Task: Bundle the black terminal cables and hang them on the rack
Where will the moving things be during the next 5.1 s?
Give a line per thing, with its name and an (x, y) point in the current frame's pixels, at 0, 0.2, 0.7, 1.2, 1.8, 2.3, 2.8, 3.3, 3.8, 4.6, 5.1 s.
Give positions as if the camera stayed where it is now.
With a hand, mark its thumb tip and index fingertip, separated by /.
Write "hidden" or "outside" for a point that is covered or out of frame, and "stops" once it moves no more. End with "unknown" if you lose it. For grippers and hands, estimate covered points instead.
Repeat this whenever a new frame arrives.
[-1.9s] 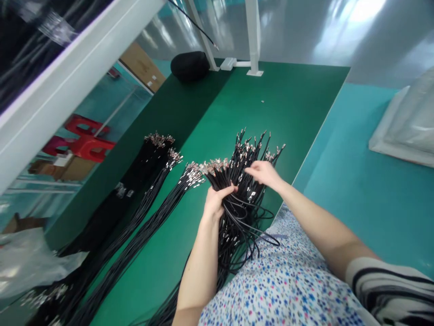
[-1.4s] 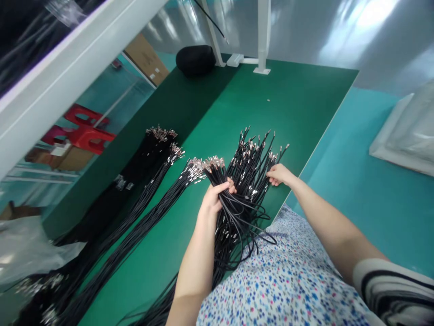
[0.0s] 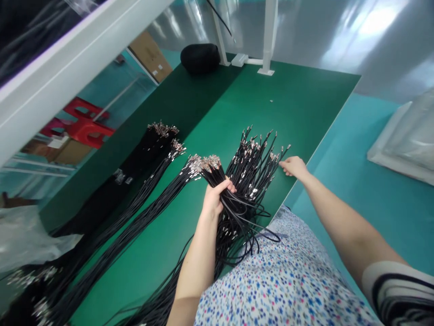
bundle of black terminal cables: (228, 199) (225, 197) (223, 200) (214, 208) (215, 206) (214, 206) (212, 207) (213, 208) (214, 209) (198, 232) (213, 222)
left hand: (230, 180)/(229, 180) (226, 179)/(225, 179) (224, 181)/(223, 181) (212, 188)/(212, 188) (214, 186)/(213, 185) (213, 187)/(213, 186) (210, 187)/(210, 186) (210, 188)/(210, 185) (212, 188)/(212, 187) (196, 207)/(196, 206) (214, 205)/(214, 195)
right hand: (277, 164)/(280, 169) (267, 177)/(274, 181) (266, 184)/(267, 187) (264, 180)/(264, 181) (259, 183)/(264, 191) (260, 186)/(262, 190) (262, 188)/(265, 191) (261, 182)/(265, 187) (265, 178)/(266, 182) (261, 174)/(263, 184) (185, 186)/(195, 193)

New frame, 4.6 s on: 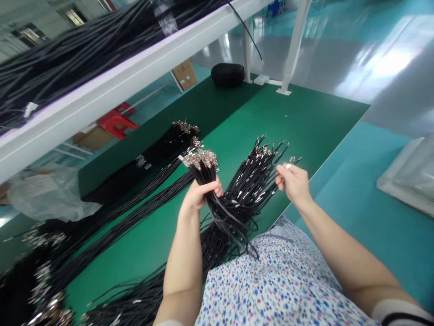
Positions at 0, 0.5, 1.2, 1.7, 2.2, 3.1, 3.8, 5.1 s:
bundle of black terminal cables: (217, 205) (232, 197) (232, 184) (229, 186) (228, 189) (228, 188) (231, 201) (227, 194)
left hand: (219, 183)/(218, 184) (233, 184)/(232, 178) (233, 170)/(232, 170) (231, 170)/(229, 170) (232, 173)/(230, 173) (231, 173)/(231, 170) (234, 186)/(230, 181) (230, 178)/(230, 180)
right hand: (274, 168)/(275, 177) (216, 162)/(221, 170) (250, 170)/(253, 175) (258, 166)/(260, 170) (267, 162)/(267, 163) (269, 153)/(272, 154) (231, 181)/(234, 187) (241, 170)/(248, 179)

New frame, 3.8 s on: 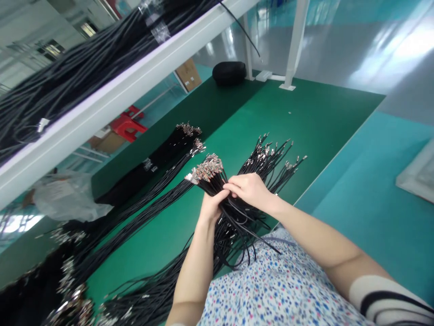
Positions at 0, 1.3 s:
left hand: (230, 190)/(227, 184) (226, 182)/(227, 183)
right hand: (227, 185)/(231, 190) (238, 173)/(245, 182)

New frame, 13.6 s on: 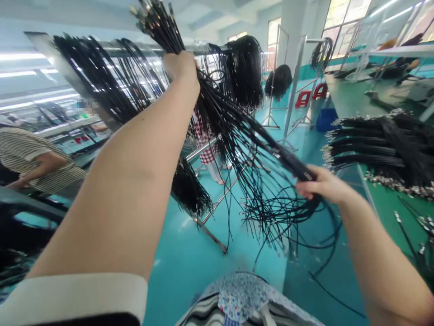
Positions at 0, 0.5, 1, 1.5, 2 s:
bundle of black terminal cables: (220, 118) (239, 108) (249, 140) (251, 134) (241, 155)
left hand: (196, 57)/(189, 52) (223, 32)/(209, 4) (239, 52)/(240, 54) (274, 54)/(275, 69) (250, 94)/(239, 96)
right hand: (302, 178)/(303, 172) (322, 199)/(323, 200) (270, 271)/(262, 264) (259, 161)/(254, 149) (264, 172)/(264, 176)

